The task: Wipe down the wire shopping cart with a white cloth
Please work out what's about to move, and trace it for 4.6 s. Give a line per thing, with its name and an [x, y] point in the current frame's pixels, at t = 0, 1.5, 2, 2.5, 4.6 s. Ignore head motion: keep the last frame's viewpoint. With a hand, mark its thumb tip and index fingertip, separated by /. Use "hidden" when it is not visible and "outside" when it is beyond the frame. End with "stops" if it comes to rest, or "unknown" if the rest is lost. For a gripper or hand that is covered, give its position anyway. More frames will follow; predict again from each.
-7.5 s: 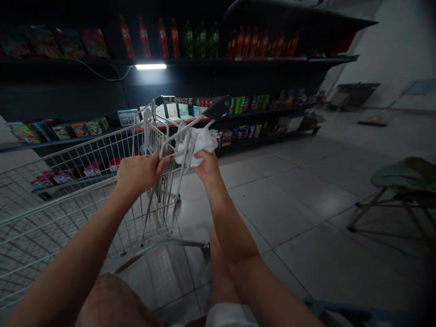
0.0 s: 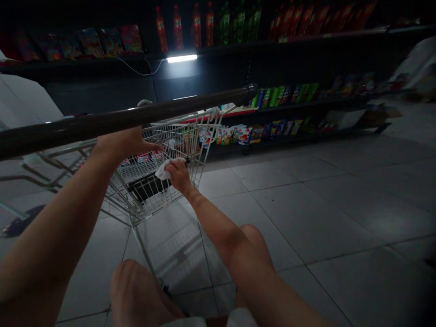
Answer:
wire shopping cart: hidden [155, 161] [157, 161] [157, 160] [145, 165]
white cloth: [166, 170] hidden [161, 201] [205, 154] [173, 99]

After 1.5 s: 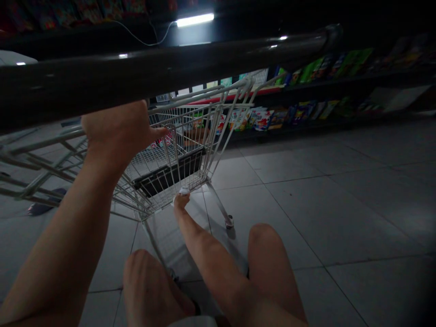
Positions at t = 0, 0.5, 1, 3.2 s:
wire shopping cart: [163, 154] [166, 155] [166, 153] [150, 163]
white cloth: hidden [170, 195] [224, 144] [209, 18]
left hand: [170, 129]/[143, 104] [170, 127]/[142, 105] [170, 128]/[145, 102] [169, 132]/[154, 108]

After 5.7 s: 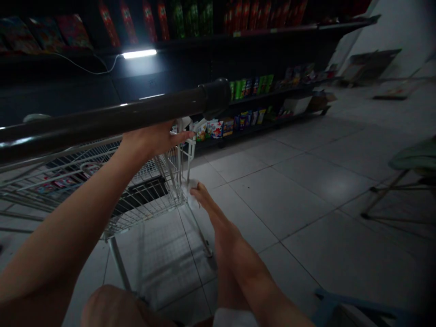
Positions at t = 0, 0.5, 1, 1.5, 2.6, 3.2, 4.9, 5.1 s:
wire shopping cart: [119, 182] [93, 198] hidden hidden [117, 191] [117, 185] [114, 181] [111, 183]
white cloth: [192, 192] [178, 189] [132, 194] [81, 204] [168, 224] [168, 222] [122, 198] [134, 210]
left hand: [192, 134]/[179, 130] [149, 159]/[140, 154] unknown
right hand: [204, 208]/[195, 194] [175, 192]/[168, 181] [130, 193]/[117, 185] [92, 218]/[64, 217] [165, 231]/[162, 230] [163, 225]/[163, 215] [132, 206]/[120, 196] [133, 213]/[125, 209]

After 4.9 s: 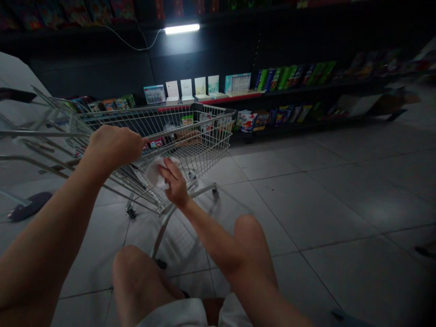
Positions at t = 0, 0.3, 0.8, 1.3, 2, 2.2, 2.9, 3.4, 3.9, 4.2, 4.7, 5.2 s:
wire shopping cart: [160, 153] [159, 154] [156, 157] [154, 160] [156, 164] [156, 166] [155, 165] [156, 161] [155, 165] [154, 164] [152, 166] [151, 167]
white cloth: [159, 172] [166, 185] [144, 141] [149, 148] [179, 187] [189, 202] [194, 179] [198, 157] [201, 193] [197, 169] [192, 159] [183, 143]
right hand: [167, 181]/[159, 170] [166, 188]/[159, 183] [155, 153]/[142, 137] [160, 152]/[147, 140] [184, 192]/[176, 187] [192, 200]/[184, 196] unknown

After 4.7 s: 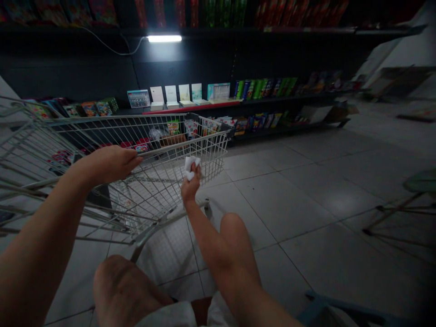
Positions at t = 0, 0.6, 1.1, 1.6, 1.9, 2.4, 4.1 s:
wire shopping cart: [136, 170] [135, 170] [133, 171] [126, 171] [124, 173] [122, 174] [127, 177]
white cloth: [176, 162] [167, 147] [171, 144] [215, 136] [190, 162] [179, 170] hidden
left hand: [141, 161]/[129, 170] [139, 160]/[131, 168] [141, 159]/[130, 164] [132, 158]/[123, 163] [165, 153]/[155, 165] [163, 153]/[152, 164] [159, 157]/[147, 169]

